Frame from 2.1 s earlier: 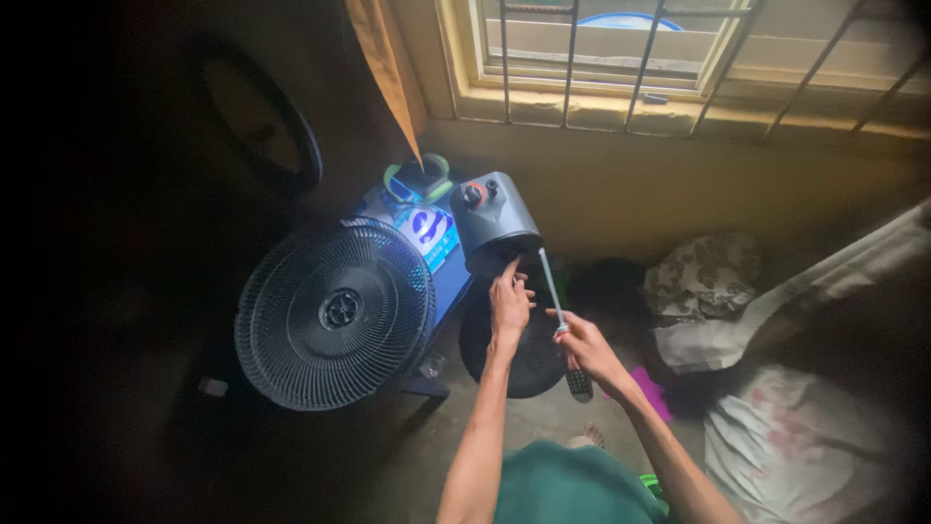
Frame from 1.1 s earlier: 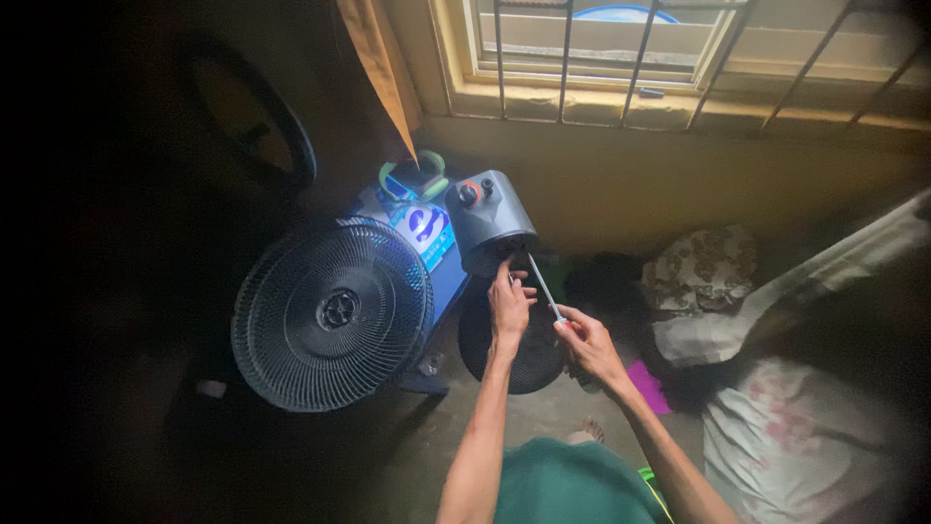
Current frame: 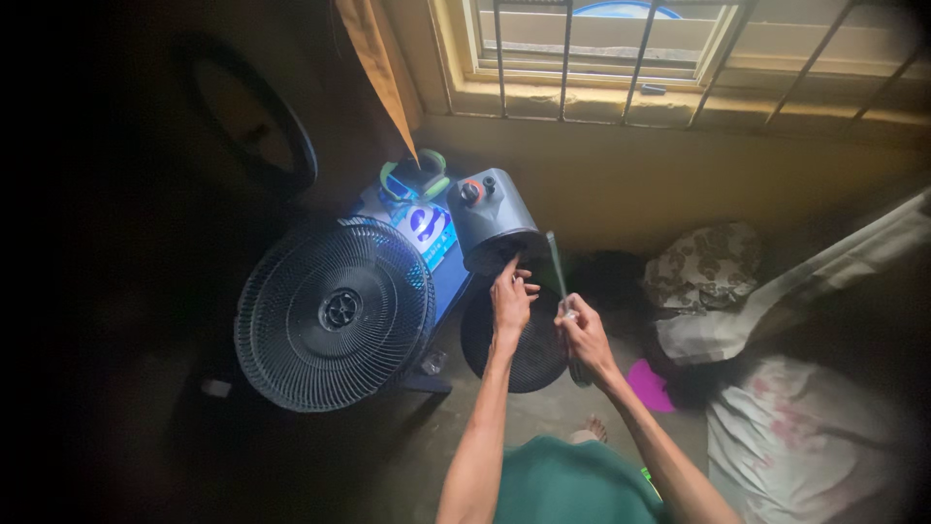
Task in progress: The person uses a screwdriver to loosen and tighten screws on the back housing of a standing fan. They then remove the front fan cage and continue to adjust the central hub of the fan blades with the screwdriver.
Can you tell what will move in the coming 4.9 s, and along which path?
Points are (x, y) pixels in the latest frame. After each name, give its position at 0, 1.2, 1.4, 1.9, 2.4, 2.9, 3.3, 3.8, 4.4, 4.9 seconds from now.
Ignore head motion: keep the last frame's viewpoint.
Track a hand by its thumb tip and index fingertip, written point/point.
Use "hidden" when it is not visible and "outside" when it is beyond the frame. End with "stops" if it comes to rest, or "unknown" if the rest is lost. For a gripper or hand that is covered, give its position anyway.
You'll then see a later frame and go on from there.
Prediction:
red-handled screwdriver: (566, 306) (545, 255) (545, 255) (545, 257) (546, 255) (549, 263) stops
right hand: (558, 313)/(559, 316) (528, 252)/(534, 255) (526, 254)/(532, 255) (530, 253)/(534, 259) (528, 255)/(533, 255) (535, 263)/(534, 256) (536, 268)/(534, 259) (537, 267)/(536, 258) stops

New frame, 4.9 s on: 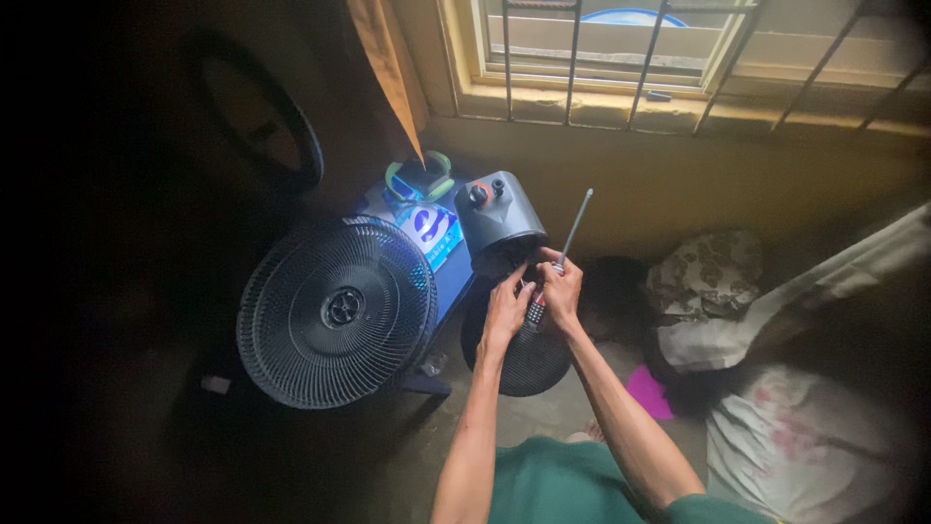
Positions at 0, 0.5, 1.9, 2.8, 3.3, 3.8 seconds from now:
red-handled screwdriver: (560, 262) (558, 263) (554, 255) (561, 252) (563, 261) (495, 284)
left hand: (533, 282)/(525, 259) (532, 280)/(524, 256) (532, 283)/(523, 271) (535, 282)/(528, 272) (520, 284)/(516, 272) (461, 304)/(464, 295)
right hand: (544, 264)/(542, 251) (543, 262)/(540, 254) (538, 249)/(541, 261) (540, 254)/(549, 254) (532, 266)/(534, 269) (470, 299)/(472, 299)

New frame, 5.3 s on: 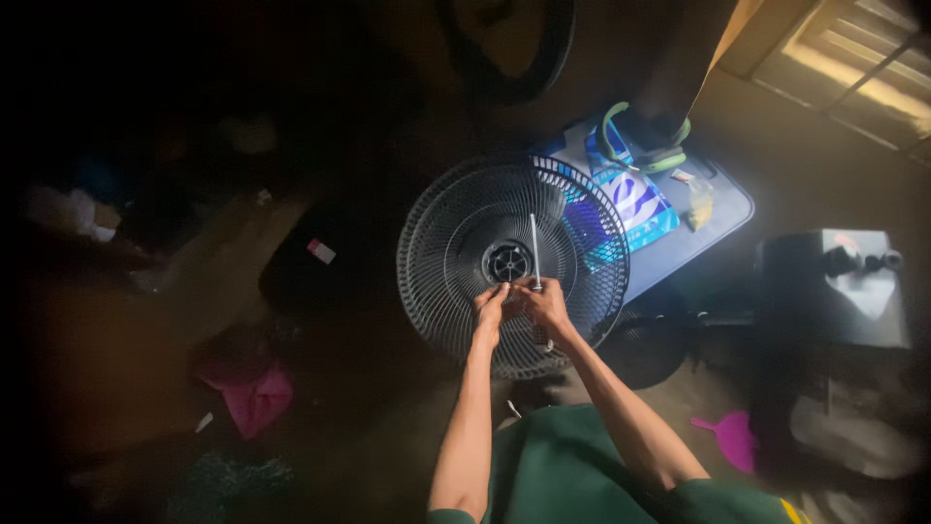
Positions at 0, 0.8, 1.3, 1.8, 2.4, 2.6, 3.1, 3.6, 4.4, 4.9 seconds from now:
red-handled screwdriver: (538, 282) (519, 293) (547, 270) (597, 323) (684, 426) (741, 464) (826, 479) (813, 443) (812, 431) (806, 420)
grey fan motor housing: (841, 291) (841, 291) (841, 291) (841, 291) (841, 291) (841, 291) (841, 291) (841, 291) (841, 291) (813, 288)
left hand: (507, 283)/(512, 285) (499, 276)/(502, 277) (505, 225)/(513, 224) (542, 249)/(549, 254) (627, 316)/(633, 319) (678, 340)/(684, 341) (772, 346)/(775, 342) (766, 346)/(764, 325) (780, 349)/(766, 319) (769, 346)/(756, 311)
right hand: (518, 287)/(515, 289) (518, 295)/(509, 282) (553, 298)/(543, 251) (594, 347)/(587, 292) (682, 452)/(682, 387) (729, 482)/(743, 420) (817, 486)/(818, 454) (810, 451)/(807, 420) (814, 433)/(806, 402) (804, 430)/(801, 395)

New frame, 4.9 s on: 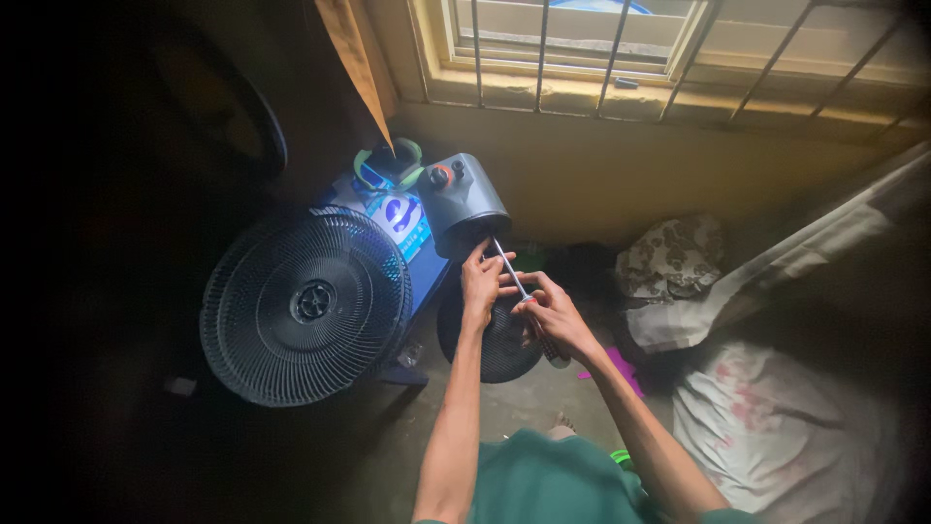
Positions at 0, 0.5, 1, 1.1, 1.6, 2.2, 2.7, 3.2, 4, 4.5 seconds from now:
left hand: (499, 258)/(489, 237) (506, 260)/(492, 236) (507, 259)/(491, 237) (505, 258)/(490, 236) (512, 258)/(501, 242) (523, 267)/(530, 264) (483, 233)/(494, 242) (488, 239)/(496, 247) (492, 257)/(499, 263) (498, 254)/(504, 261)
right hand: (525, 305)/(516, 281) (524, 305)/(522, 278) (526, 299)/(517, 281) (524, 298)/(518, 280) (525, 292)/(529, 295) (539, 285)/(525, 294) (536, 294)/(528, 298) (525, 296)/(539, 296) (547, 300)/(526, 321) (553, 312)/(549, 315)

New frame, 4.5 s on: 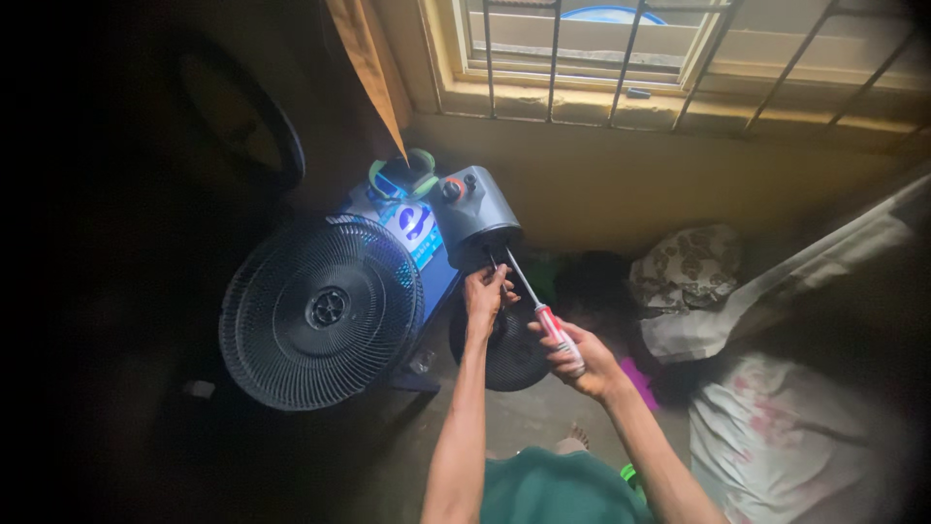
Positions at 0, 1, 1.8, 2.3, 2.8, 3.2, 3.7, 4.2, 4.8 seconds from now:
red-handled screwdriver: (541, 309) (537, 310) (541, 313) (535, 292) (540, 288) (537, 291) (536, 287) (530, 290) (523, 308)
left hand: (503, 266)/(510, 272) (500, 263)/(513, 271) (502, 270)/(513, 276) (535, 284)/(539, 288) (536, 288)/(548, 289) (541, 284)/(546, 289) (535, 277)/(544, 284) (527, 280)/(540, 277) (483, 260)/(491, 263)
right hand: (558, 324)/(554, 327) (553, 324)/(540, 334) (545, 336)/(552, 334) (545, 321)/(558, 310) (566, 307)/(553, 316) (548, 315)/(559, 312) (549, 307)/(549, 316) (552, 308)/(534, 312) (537, 330)/(534, 338)

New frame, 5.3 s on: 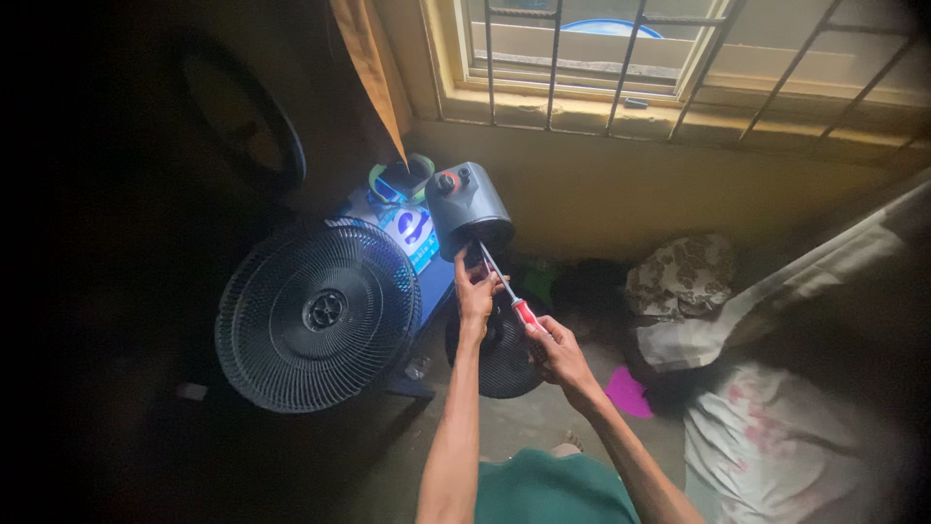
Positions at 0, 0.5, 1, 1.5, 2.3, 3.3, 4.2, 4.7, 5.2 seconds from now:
red-handled screwdriver: (518, 304) (515, 302) (533, 291) (523, 295) (524, 304) (515, 298) (524, 292) (521, 305) (524, 304)
left hand: (494, 274)/(466, 246) (494, 276)/(468, 244) (500, 276)/(474, 248) (496, 261)/(506, 274) (498, 264)/(485, 245) (494, 260)/(487, 246) (501, 261)/(486, 246) (506, 268)/(483, 245) (505, 269)/(478, 244)
right hand: (529, 326)/(525, 335) (523, 323)/(522, 333) (545, 320)/(554, 303) (528, 328)/(537, 308) (537, 336)/(535, 312) (543, 318)/(521, 304) (528, 320)/(542, 298) (522, 322)/(527, 325) (539, 323)/(531, 333)

